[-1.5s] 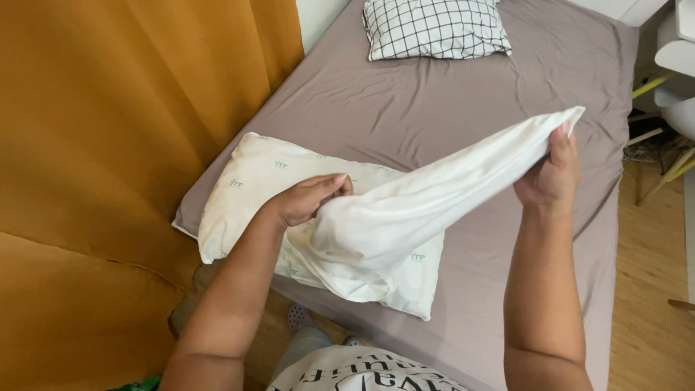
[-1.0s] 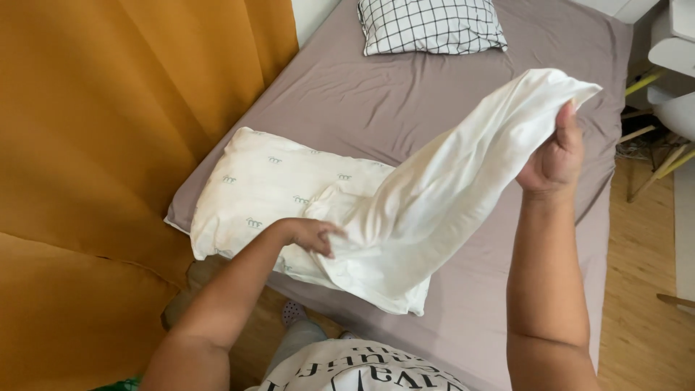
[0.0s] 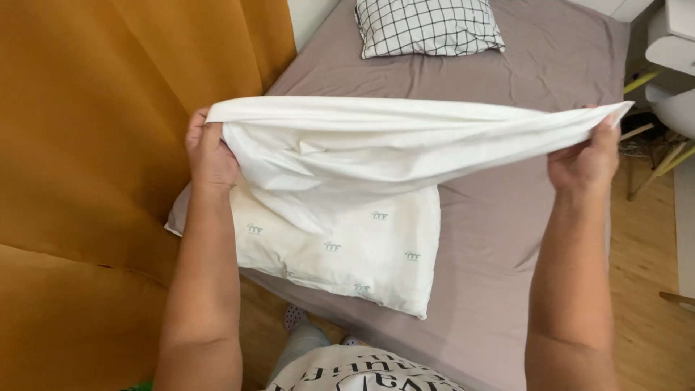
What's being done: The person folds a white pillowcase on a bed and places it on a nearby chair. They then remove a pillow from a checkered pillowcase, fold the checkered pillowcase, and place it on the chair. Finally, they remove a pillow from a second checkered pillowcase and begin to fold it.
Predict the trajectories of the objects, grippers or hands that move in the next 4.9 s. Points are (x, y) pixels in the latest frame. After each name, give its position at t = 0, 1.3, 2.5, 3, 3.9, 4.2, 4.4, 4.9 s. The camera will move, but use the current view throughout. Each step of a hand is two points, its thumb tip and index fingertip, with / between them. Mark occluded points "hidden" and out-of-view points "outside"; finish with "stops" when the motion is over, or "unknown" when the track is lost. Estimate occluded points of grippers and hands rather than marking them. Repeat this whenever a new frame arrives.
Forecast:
white pillowcase: (364, 147) (451, 206) (370, 162) (339, 224) (372, 193) (380, 186) (381, 210) (368, 173)
left hand: (219, 112)/(218, 112) (335, 211)/(331, 207) (271, 171)/(289, 171) (290, 252)/(299, 205) (237, 163)/(246, 150) (210, 153)/(250, 128) (266, 181)/(266, 178) (243, 97)/(246, 100)
right hand: (609, 120)/(589, 109) (629, 175)/(602, 154) (481, 154)/(459, 146) (396, 227)/(413, 223) (501, 171)/(495, 167) (527, 140)/(517, 143) (528, 139)/(516, 143) (507, 118)/(509, 114)

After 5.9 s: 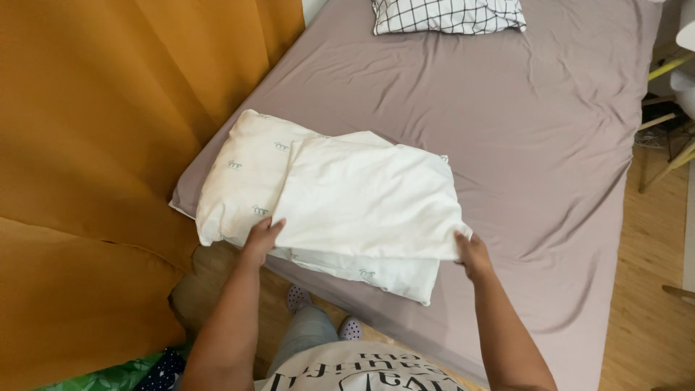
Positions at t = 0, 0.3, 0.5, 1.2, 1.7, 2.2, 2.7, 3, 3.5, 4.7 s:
white pillowcase: (369, 199) (365, 194) (369, 185) (368, 196) (358, 191) (334, 188) (321, 177) (326, 190) (335, 187) (357, 194)
left hand: (285, 223)/(283, 222) (271, 198)/(272, 199) (279, 167)/(278, 165) (278, 220)/(264, 203) (288, 221)/(274, 215) (286, 196)/(297, 210) (286, 188)/(291, 209) (301, 225)/(300, 210) (294, 192)/(295, 178) (329, 203)/(311, 201)
right hand: (457, 231)/(457, 231) (456, 221)/(454, 220) (470, 178)/(464, 174) (443, 233)/(454, 249) (440, 192)/(451, 185) (304, 224)/(303, 212) (280, 231)/(281, 218) (330, 218)/(348, 206) (376, 208)/(390, 206) (375, 208)/(399, 213)

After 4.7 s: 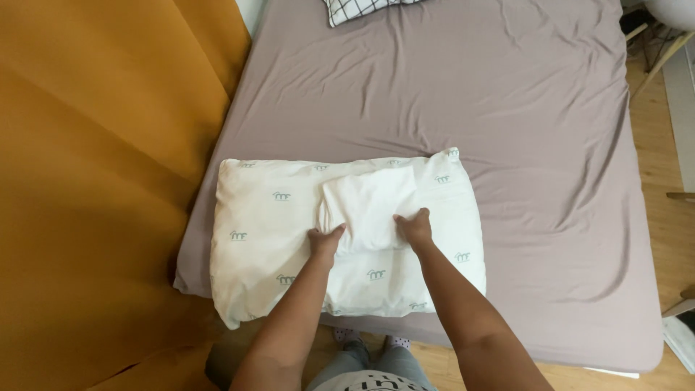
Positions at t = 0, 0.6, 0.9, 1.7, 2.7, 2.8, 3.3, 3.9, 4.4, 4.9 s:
white pillowcase: (369, 207) (442, 224) (520, 222) (643, 254) outside outside outside outside outside outside
left hand: (343, 226)/(322, 228) (402, 235)/(398, 233) (472, 234)/(466, 225) (597, 255)/(586, 246) outside outside outside outside outside outside
right hand: (393, 217)/(418, 214) (495, 228)/(490, 231) (602, 235)/(584, 226) outside outside outside outside outside outside outside

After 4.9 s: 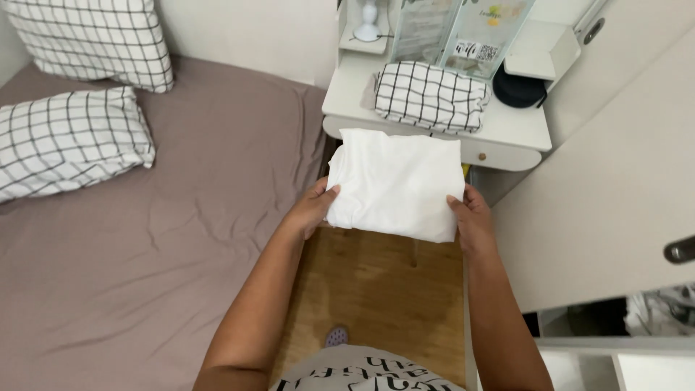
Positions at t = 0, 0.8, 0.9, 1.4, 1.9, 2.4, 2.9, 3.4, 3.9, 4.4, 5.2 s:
white pillowcase: (396, 185) (427, 99) (429, 91) (423, 88) (448, 84) (448, 84) hidden hidden hidden hidden hidden
black-and-white checkered pillowcase: (67, 141) (67, 141) (67, 141) (67, 141) (67, 141) (67, 141) (67, 141) (67, 141) (67, 141) (75, 142) (113, 133)
left hand: (338, 186)/(343, 181) (384, 101)/(380, 90) (387, 93)/(382, 83) (374, 100)/(361, 91) (331, 132)/(316, 123) (242, 177)/(225, 163) (182, 195)/(166, 181) (183, 170)/(173, 166) (184, 169)/(184, 172) (169, 165)/(172, 174) (207, 178)/(205, 175)
right hand: (451, 197)/(454, 183) (468, 100)/(471, 91) (469, 91)/(472, 82) (449, 99)/(461, 83) (383, 89)/(379, 72) (283, 132)/(271, 116) (216, 160)/(211, 147) (197, 152)/(189, 138) (191, 153)/(179, 143) (189, 146)/(182, 139) (183, 154)/(174, 146)

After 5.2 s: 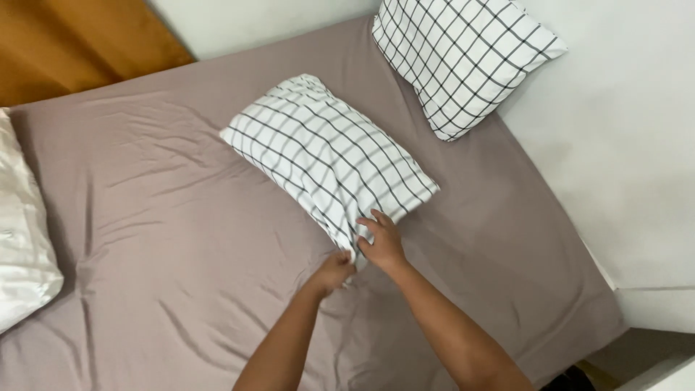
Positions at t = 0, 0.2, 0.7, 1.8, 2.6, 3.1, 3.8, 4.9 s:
black-and-white checkered pillowcase: (328, 163) (338, 202) (323, 235) (357, 309) (290, 212) (310, 335) (312, 357) (302, 369)
navy star-and-moon pillow: hidden hidden hidden hidden (186, 94) (313, 226) (299, 265) (270, 265)
left hand: (355, 269)/(357, 261) (362, 318)/(362, 311) (315, 330)/(319, 327) (266, 275)/(308, 280) (269, 289)/(277, 253) (300, 370)/(314, 329) (250, 285)/(242, 245) (284, 316)/(294, 299)
right hand: (358, 238)/(359, 221) (355, 248)/(359, 228) (330, 325)/(319, 281) outside (345, 310)/(359, 249) (332, 290)/(339, 252) (327, 349)/(325, 332) (315, 353)/(315, 345)

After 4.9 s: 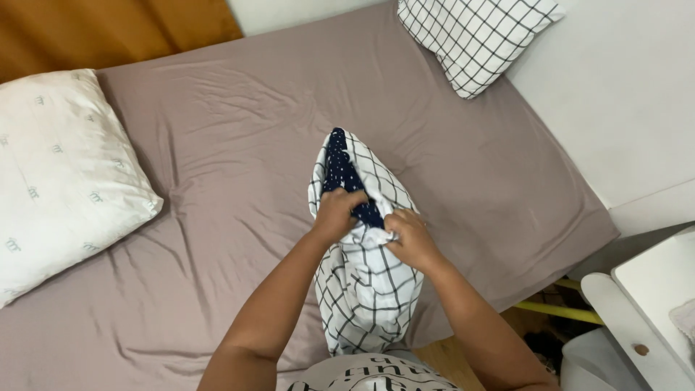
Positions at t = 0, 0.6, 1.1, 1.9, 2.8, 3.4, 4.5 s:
black-and-white checkered pillowcase: (367, 272) (360, 239) (369, 257) (371, 259) (374, 268) (373, 263) (239, 200)
navy star-and-moon pillow: (345, 179) (331, 153) (333, 162) (360, 183) (417, 197) (436, 193) (381, 209)
left hand: (357, 221)/(366, 204) (313, 152)/(311, 146) (376, 186)/(374, 172) (290, 177)/(290, 146) (349, 211)/(347, 199) (336, 185)/(326, 156) (338, 174)/(343, 162)
right hand: (387, 242)/(389, 233) (433, 204)/(433, 200) (374, 199)/(374, 180) (404, 176)/(396, 179) (350, 212)/(380, 151) (388, 165)/(387, 142) (391, 219)/(392, 175)

